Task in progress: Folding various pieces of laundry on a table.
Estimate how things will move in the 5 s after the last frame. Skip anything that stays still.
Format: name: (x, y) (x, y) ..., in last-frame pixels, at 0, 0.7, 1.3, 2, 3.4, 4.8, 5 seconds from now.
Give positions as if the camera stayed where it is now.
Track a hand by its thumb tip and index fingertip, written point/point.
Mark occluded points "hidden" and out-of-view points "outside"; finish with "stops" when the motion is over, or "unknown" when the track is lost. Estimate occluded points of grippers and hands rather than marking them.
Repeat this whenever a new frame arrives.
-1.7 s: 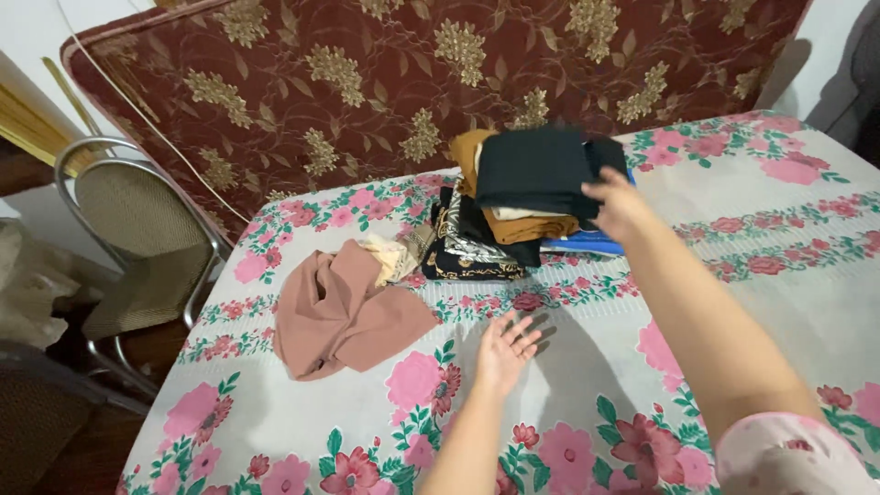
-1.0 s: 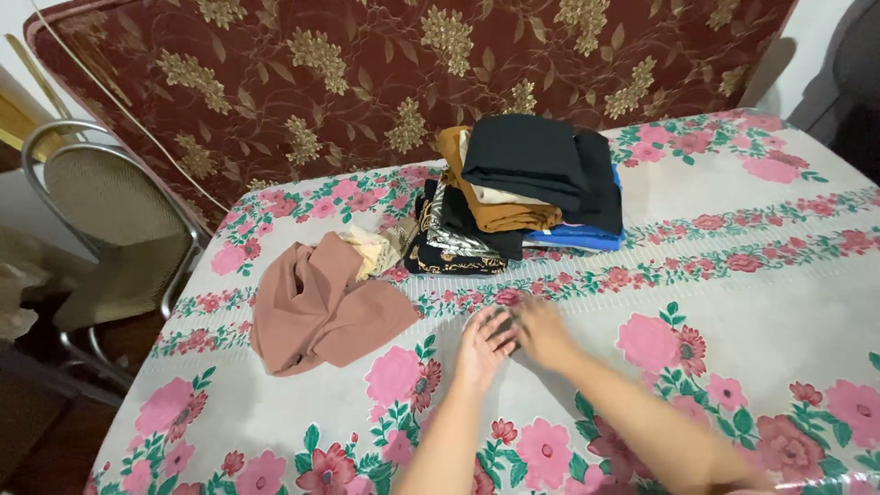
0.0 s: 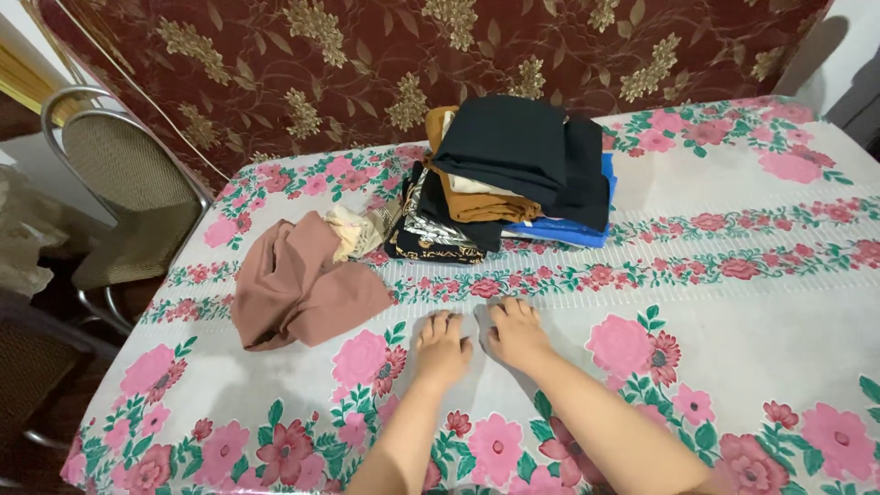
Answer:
dusty pink garment: (303, 285) (287, 276) (282, 284) stops
yellow floral shorts: (344, 239) (344, 239) (344, 239) (345, 235) (532, 346) (547, 348) (547, 348)
left hand: (469, 345)/(459, 315) (328, 297)/(318, 297) (386, 297)/(361, 274) (347, 267)/(335, 242) (462, 327)/(454, 297) (434, 322)/(424, 299) (431, 322)/(423, 299)
right hand: (493, 336)/(493, 310) (492, 337)/(490, 311) (475, 346)/(476, 313) (477, 345)/(476, 311) (472, 344)/(471, 306) (550, 392)/(544, 358) (554, 392)/(547, 359)

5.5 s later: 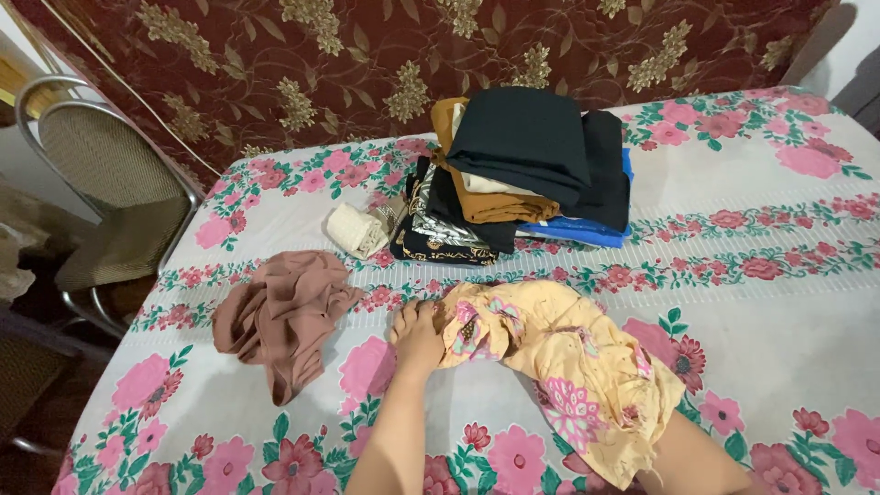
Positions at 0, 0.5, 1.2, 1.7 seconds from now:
left hand: (437, 330)/(430, 304) (439, 329)/(430, 303) (437, 319)/(435, 309) (401, 298)/(407, 294)
right hand: (578, 413)/(570, 378) (581, 417)/(572, 383) (591, 416)/(579, 384) (608, 412)/(594, 381)

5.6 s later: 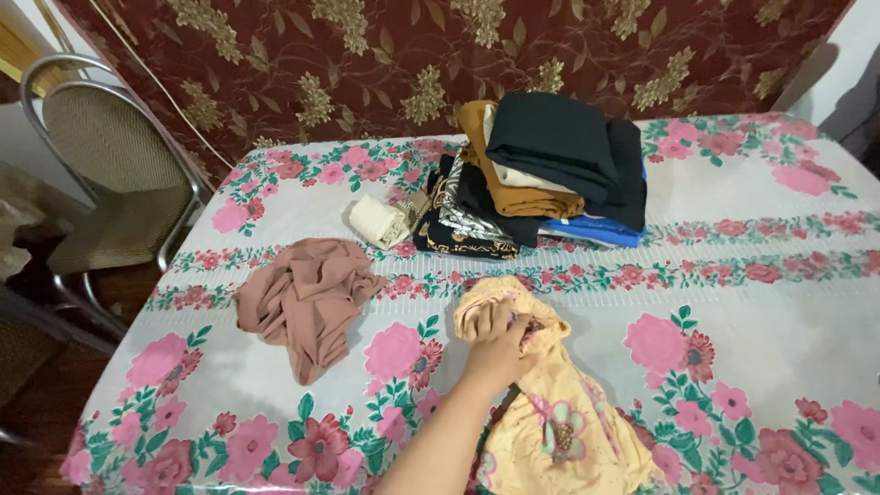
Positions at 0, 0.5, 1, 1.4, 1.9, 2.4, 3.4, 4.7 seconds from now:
yellow floral shorts: (553, 399) (550, 389) (525, 370) (531, 387) stops
left hand: (537, 361)/(527, 316) (484, 308)/(498, 300) (449, 294)/(463, 282) (498, 315)/(506, 310) stops

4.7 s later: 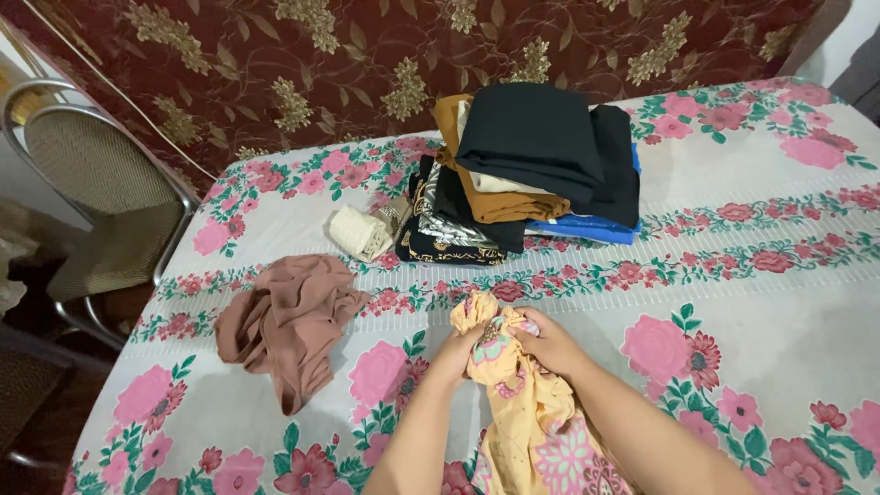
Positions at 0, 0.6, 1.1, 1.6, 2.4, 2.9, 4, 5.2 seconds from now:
yellow floral shorts: (525, 400) (524, 399) (525, 398) (525, 399) (525, 398) (525, 397) (511, 393) (517, 334)
left hand: (483, 323)/(491, 313) (482, 322)/(490, 312) (483, 322)/(491, 312) (483, 323)/(491, 312) (485, 323)/(493, 312) (483, 323)/(491, 313) (381, 330)/(363, 307) (301, 416)/(286, 389)
right hand: (510, 331)/(509, 315) (510, 330)/(510, 313) (510, 330)/(509, 315) (509, 330)/(507, 315) (510, 329)/(508, 315) (510, 329)/(508, 313) (536, 359)/(544, 338) (845, 409)/(858, 379)

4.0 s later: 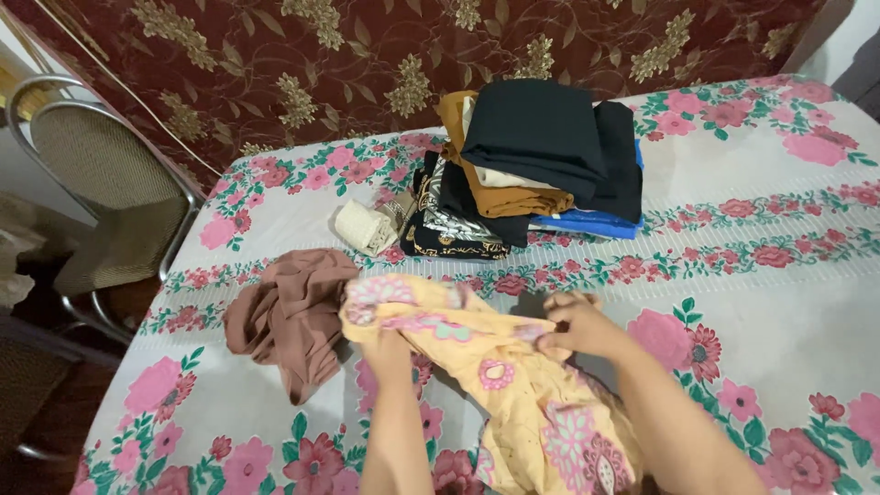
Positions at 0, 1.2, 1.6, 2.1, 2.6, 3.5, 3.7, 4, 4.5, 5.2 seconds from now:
yellow floral shorts: (516, 381) (522, 318) (547, 364) (549, 365) (551, 356) (552, 348) (552, 359) (549, 358) (559, 366) (553, 373)
left hand: (389, 322)/(371, 300) (320, 395)/(306, 369) outside/(456, 493) (519, 488)/(507, 455) (394, 423)/(391, 414) (409, 452)/(420, 434) (445, 494)/(428, 471) (438, 490)/(432, 480) outside/(427, 480) outside
right hand: (540, 349)/(547, 328) (835, 386)/(847, 356) (724, 449)/(696, 432) (723, 460)/(700, 449) (740, 447)/(753, 428) (805, 410)/(799, 396) (772, 434)/(761, 418) (757, 447)/(749, 431) (821, 461)/(818, 424) (775, 456)/(786, 446)

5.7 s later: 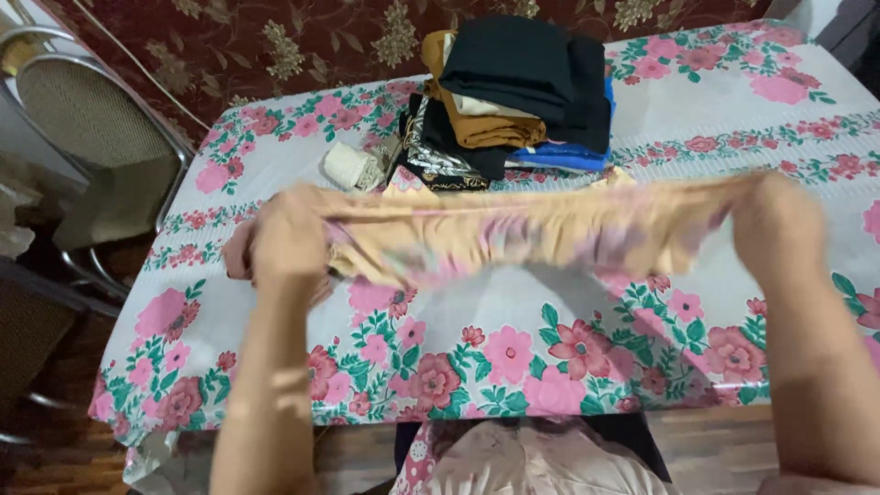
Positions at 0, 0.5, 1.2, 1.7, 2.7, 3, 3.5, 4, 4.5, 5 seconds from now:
yellow floral shorts: (516, 230) (541, 284) (534, 291) (526, 254) (522, 242) (517, 249) (520, 246) (519, 257) (529, 277) (573, 313)
left hand: (310, 210)/(322, 201) (344, 393)/(351, 372) (414, 327)/(415, 318) (490, 274)/(481, 270) (517, 311)/(520, 294) (481, 308)/(484, 297) (478, 286)/(470, 273) (551, 337)/(555, 323) (527, 371)/(555, 300) (523, 370)/(540, 324)
right hand: (742, 202)/(726, 219) (851, 336)/(829, 337) (699, 301)/(683, 291) (512, 282)/(522, 267) (531, 306)/(513, 280) (538, 302)/(535, 279) (535, 281)/(532, 271) (528, 296)/(519, 272) (577, 370)/(544, 353) (712, 350)/(689, 328)

